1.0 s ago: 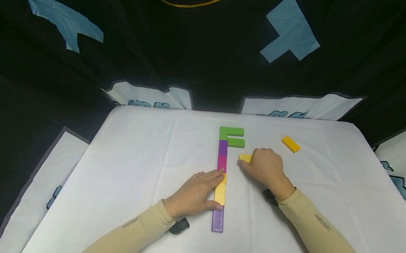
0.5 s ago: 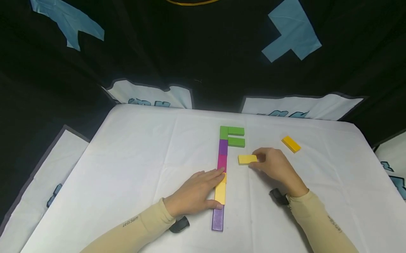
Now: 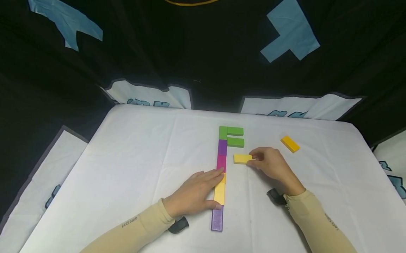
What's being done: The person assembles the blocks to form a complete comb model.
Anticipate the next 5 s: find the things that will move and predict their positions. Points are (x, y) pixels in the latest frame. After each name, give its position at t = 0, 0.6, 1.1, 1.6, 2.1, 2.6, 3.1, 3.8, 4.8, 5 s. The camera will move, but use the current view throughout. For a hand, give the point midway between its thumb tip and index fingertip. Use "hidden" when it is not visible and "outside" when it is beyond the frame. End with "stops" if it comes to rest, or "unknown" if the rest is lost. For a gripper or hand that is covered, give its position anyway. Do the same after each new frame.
right hand: (244, 158) (239, 158) (237, 158) (236, 158) (236, 158) (248, 149) (277, 136) (285, 145) (283, 145) (278, 146)

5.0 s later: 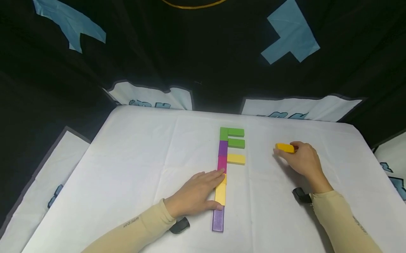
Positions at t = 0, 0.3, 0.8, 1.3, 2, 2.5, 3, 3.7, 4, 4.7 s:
orange-yellow block: (285, 148) (281, 150) (270, 157) (256, 167) (245, 171) (242, 171) (238, 171) stops
right hand: (279, 147) (273, 150) (262, 157) (250, 168) (239, 178) (237, 177) (237, 173) (236, 172) (237, 171) (239, 169)

